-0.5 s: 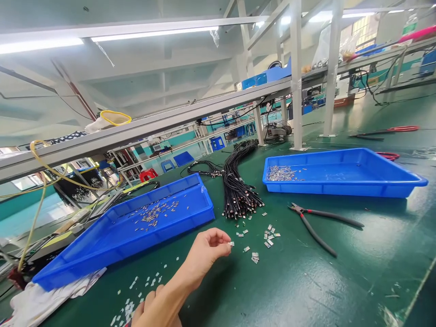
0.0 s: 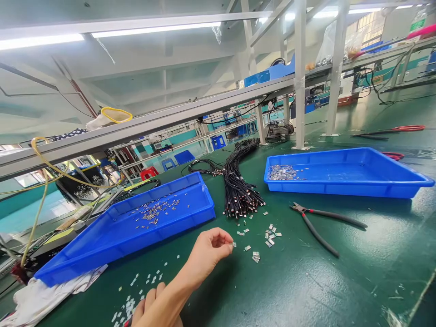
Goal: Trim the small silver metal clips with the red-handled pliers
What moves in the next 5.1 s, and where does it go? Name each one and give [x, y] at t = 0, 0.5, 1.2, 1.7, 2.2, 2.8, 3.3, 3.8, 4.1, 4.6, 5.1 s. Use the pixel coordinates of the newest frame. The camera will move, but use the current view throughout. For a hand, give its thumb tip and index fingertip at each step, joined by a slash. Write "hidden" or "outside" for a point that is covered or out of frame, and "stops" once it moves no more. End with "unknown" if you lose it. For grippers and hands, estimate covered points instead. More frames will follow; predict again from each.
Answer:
red-and-grey-handled cutting pliers: hidden hidden [118, 321] outside outside outside outside outside outside outside outside
small silver metal clip: [234, 244] [191, 202] hidden hidden hidden hidden hidden hidden hidden hidden hidden
left hand: [235, 247]/[231, 244] [192, 204]/[190, 200] outside/[113, 318] outside unknown

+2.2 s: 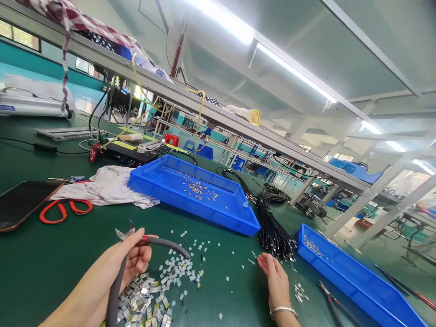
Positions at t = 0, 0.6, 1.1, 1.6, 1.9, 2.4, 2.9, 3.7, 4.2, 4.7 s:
red-and-grey-handled cutting pliers: [132, 243] [133, 248] [134, 246] [132, 242] [133, 244] [131, 249] [133, 252] [142, 262] [141, 257] [141, 257]
right hand: [268, 252]/[262, 254] [253, 249]/[249, 250] [238, 252]/[232, 248] [228, 235]/[226, 232] [213, 245]/[208, 240] [220, 267]/[215, 260] [221, 265]/[214, 259] stops

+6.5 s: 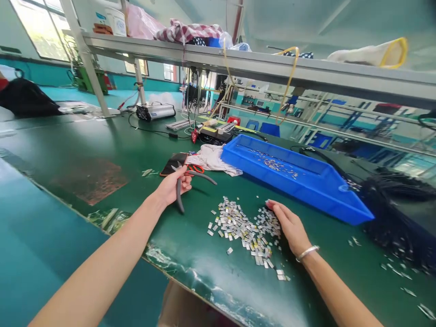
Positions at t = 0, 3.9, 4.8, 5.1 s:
red-and-grey-handled cutting pliers: [183, 174] [193, 177] stops
pile of small whitish offcuts: [268, 222] [293, 236] stops
left hand: [188, 168]/[186, 176] [198, 177]/[196, 179] [199, 177]/[197, 180] unknown
right hand: [274, 207]/[268, 203] [393, 311]/[380, 300] [393, 313]/[380, 302] [336, 256]/[331, 247]

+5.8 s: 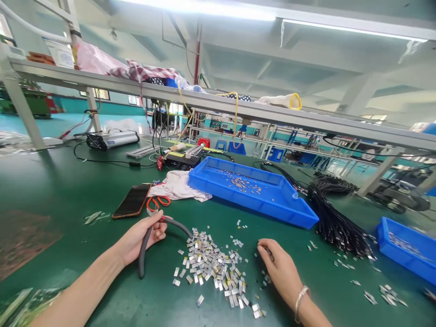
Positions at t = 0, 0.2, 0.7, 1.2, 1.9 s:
red-and-grey-handled cutting pliers: [155, 221] [155, 220] [158, 218] [245, 224] [315, 237]
left hand: [164, 213]/[164, 221] [164, 212]/[166, 219] [165, 213]/[168, 218] [253, 215]/[250, 224] [318, 244]/[305, 243]
right hand: [258, 247]/[255, 247] [236, 246]/[235, 246] [265, 257]/[263, 261] [280, 261]/[279, 244] [305, 247]/[306, 237]

